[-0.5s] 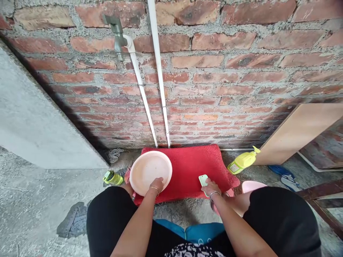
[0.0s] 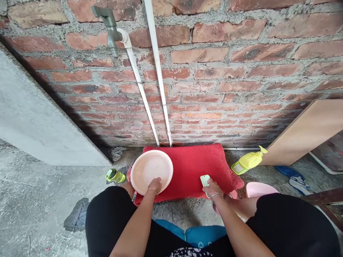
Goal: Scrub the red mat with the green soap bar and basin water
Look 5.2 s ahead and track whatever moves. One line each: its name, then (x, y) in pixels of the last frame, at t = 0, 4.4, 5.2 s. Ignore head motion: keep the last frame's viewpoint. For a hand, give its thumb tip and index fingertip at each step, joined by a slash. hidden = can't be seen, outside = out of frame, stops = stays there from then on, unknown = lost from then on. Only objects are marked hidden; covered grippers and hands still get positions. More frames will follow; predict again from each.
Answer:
pale green soap bar: (206, 181) (189, 163) (237, 172)
left hand: (162, 185)/(162, 181) (164, 181)/(160, 166) (165, 178)/(161, 164)
right hand: (205, 189)/(207, 183) (187, 169)/(189, 164) (230, 174)/(232, 174)

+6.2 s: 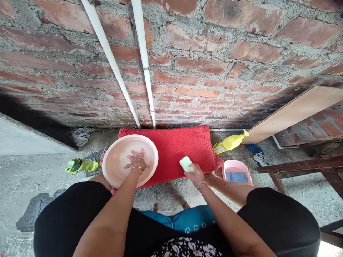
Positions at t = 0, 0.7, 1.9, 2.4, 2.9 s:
pale green soap bar: (186, 165) (208, 163) (190, 174) (179, 179) (183, 177)
left hand: (147, 164)/(142, 149) (148, 164)/(142, 149) (145, 164)/(146, 158) (143, 175)/(145, 167) (153, 174)/(152, 162)
right hand: (186, 172)/(188, 168) (199, 164)/(201, 164) (193, 187)/(190, 175) (185, 190)/(181, 176) (189, 190)/(182, 178)

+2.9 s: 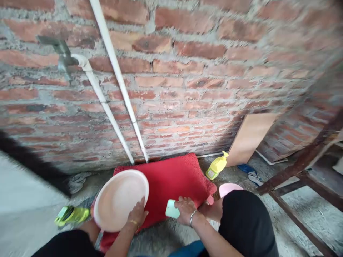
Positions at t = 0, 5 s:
left hand: (145, 214)/(146, 199) (141, 212)/(135, 193)

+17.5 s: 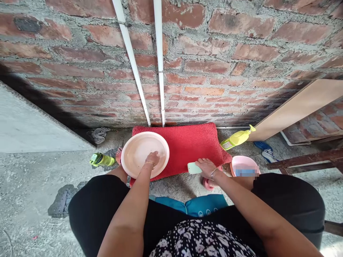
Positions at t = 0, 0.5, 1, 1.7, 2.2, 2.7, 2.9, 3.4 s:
pale green soap bar: (195, 168) (195, 162) (188, 163) hidden hidden (173, 157) (172, 158) (224, 154)
right hand: (201, 172)/(194, 166) (202, 171)/(197, 163) (191, 171)/(190, 163) unknown

